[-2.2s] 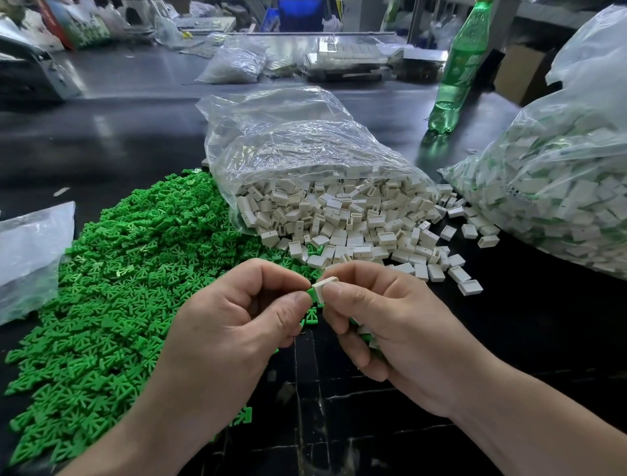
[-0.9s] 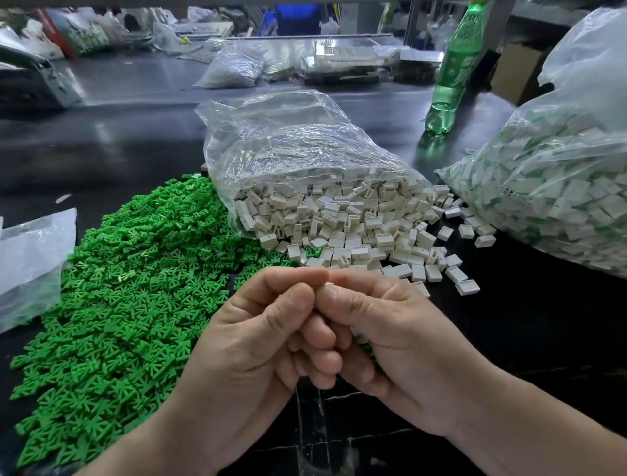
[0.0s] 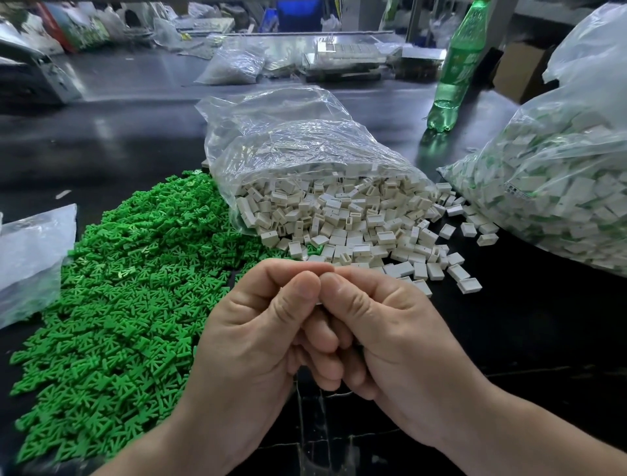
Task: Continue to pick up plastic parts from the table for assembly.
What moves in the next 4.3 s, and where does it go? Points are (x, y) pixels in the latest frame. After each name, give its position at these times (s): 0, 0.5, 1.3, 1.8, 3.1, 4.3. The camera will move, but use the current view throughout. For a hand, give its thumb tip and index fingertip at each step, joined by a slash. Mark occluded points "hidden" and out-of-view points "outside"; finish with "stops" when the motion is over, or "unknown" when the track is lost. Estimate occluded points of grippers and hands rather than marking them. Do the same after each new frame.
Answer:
handful of assembled white and green parts: (363, 336) (360, 334) hidden hidden (375, 322) (382, 324)
left hand: (320, 284)/(335, 275) (325, 313)/(321, 288) (306, 315)/(313, 302) (304, 296)/(308, 297) (310, 309)/(307, 300) (301, 329)/(291, 328)
right hand: (318, 274)/(289, 303) (326, 282)/(332, 323) (313, 291)/(321, 332) (317, 281)/(325, 328) (335, 291)/(324, 284) (331, 297)/(322, 274)

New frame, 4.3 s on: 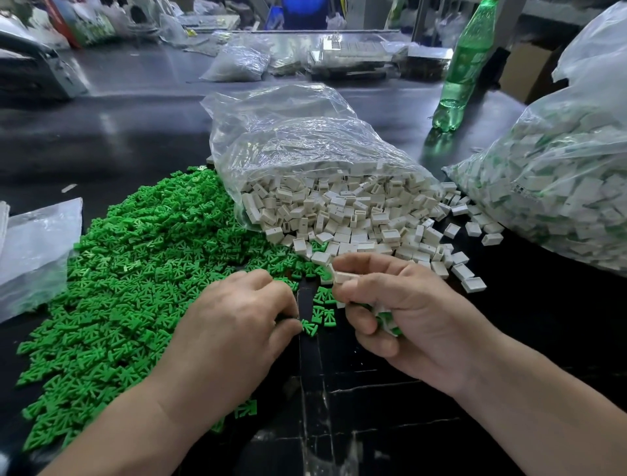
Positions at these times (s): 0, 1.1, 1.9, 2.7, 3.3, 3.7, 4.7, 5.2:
handful of assembled white and green parts: (387, 321) hidden (373, 313) hidden hidden hidden hidden (357, 336)
white plastic housing: (343, 278) (319, 292) (335, 272) (330, 280) (327, 286) (321, 290) hidden hidden
left hand: (305, 324)/(295, 323) (309, 293)/(304, 285) (308, 312)/(297, 313) (304, 294)/(307, 290) (300, 281)/(315, 289) (315, 277)/(322, 298) (271, 240)/(339, 327) (336, 289)/(338, 277)
right hand: (336, 293)/(327, 270) (321, 281)/(334, 317) (338, 269)/(337, 298) (326, 277)/(337, 310) (329, 275)/(339, 310) (326, 283)/(325, 309) unknown

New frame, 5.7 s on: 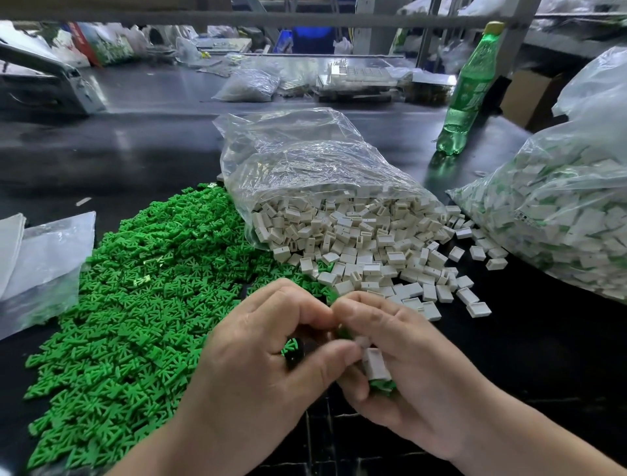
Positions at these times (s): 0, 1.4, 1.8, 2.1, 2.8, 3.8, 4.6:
handful of assembled white and green parts: (374, 366) hidden (397, 355) (397, 359) hidden hidden hidden
white plastic housing: hidden (350, 318) (343, 316) (350, 317) (337, 324) (332, 327) hidden
green plastic clip: hidden (318, 308) (324, 308) (329, 308) (333, 314) hidden hidden
left hand: (357, 341)/(337, 326) (313, 298)/(322, 311) (323, 322)/(317, 293) (329, 316)/(321, 299) (323, 319)/(330, 302) (324, 331)/(333, 334) (303, 268)/(363, 347)
right hand: (330, 310)/(330, 332) (344, 323)/(356, 323) (343, 317)/(344, 312) (339, 333)/(335, 314) (325, 331)/(308, 337) (325, 332)/(322, 341) (272, 370)/(251, 378)

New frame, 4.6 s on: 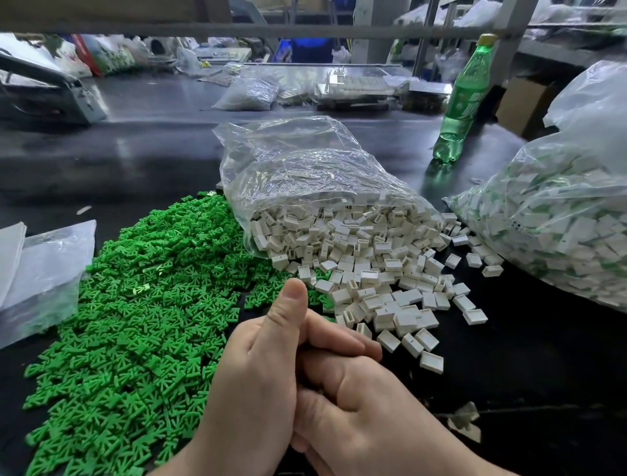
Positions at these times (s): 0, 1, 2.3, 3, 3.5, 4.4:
handful of assembled white and green parts: hidden (396, 338) (398, 331) (367, 369) (395, 343) (381, 357)
white plastic housing: hidden hidden (348, 334) (353, 323) (358, 314) (341, 311)
left hand: (299, 278)/(359, 355) (320, 315)/(322, 305) (351, 377)/(355, 351) (344, 348)/(333, 285) (335, 365)/(322, 368) (315, 320)/(322, 296)
right hand: (269, 379)/(248, 387) (371, 301)/(361, 305) (364, 310)/(361, 289) (317, 328)/(330, 339) (359, 310)/(334, 301) (343, 312)/(328, 320)

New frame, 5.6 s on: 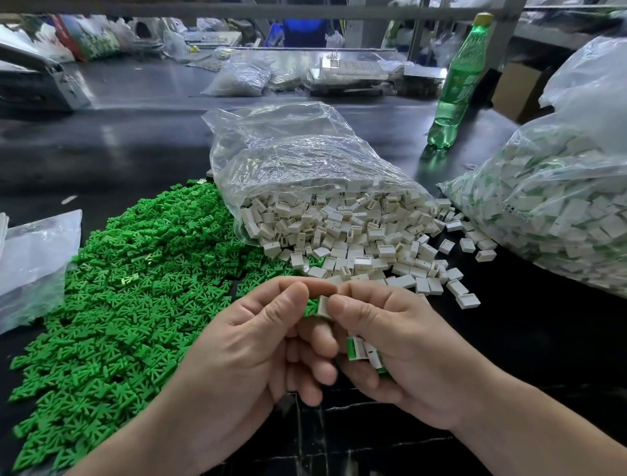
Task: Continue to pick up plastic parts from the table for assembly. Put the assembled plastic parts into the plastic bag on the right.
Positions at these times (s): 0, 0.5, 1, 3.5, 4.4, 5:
pile of green plastic clips: (146, 312) (146, 312) (146, 312) (146, 312) (163, 332) (166, 331)
left hand: (308, 292)/(337, 291) (311, 291)/(334, 299) (323, 315)/(333, 303) (271, 289)/(241, 249) (278, 309)/(265, 256) (273, 312)/(254, 282)
right hand: (329, 303)/(321, 327) (321, 309)/(312, 332) (317, 307)/(315, 330) (425, 212)/(446, 156) (325, 325)/(341, 251) (328, 318)/(347, 273)

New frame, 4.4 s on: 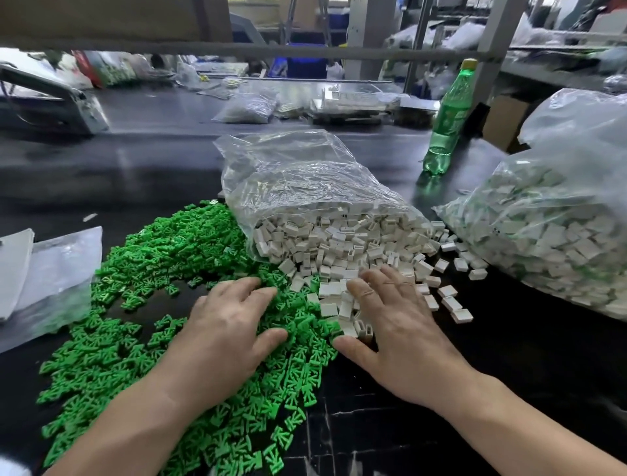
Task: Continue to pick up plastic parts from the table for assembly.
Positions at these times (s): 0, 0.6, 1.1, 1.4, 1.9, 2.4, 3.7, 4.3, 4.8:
white plastic housing: hidden hidden hidden hidden hidden (327, 293) (319, 300) (319, 298) (313, 307)
green plastic clip: hidden hidden hidden hidden (295, 301) (299, 285) (319, 291) (311, 299) hidden
left hand: (288, 320)/(275, 272) (284, 323)/(264, 295) (263, 302)/(278, 296) (280, 302)/(292, 287) (299, 311)/(301, 296) (316, 308)/(303, 284) (307, 295)/(314, 299) (301, 300)/(312, 313) (313, 309)/(309, 321)
right hand: (330, 336)/(345, 268) (333, 329)/(349, 289) (319, 312)/(326, 293) (328, 304)/(330, 289) (336, 289)/(334, 281) (315, 304)/(309, 293) (323, 295)/(312, 301) (319, 301)/(311, 313) (315, 307)/(309, 330)

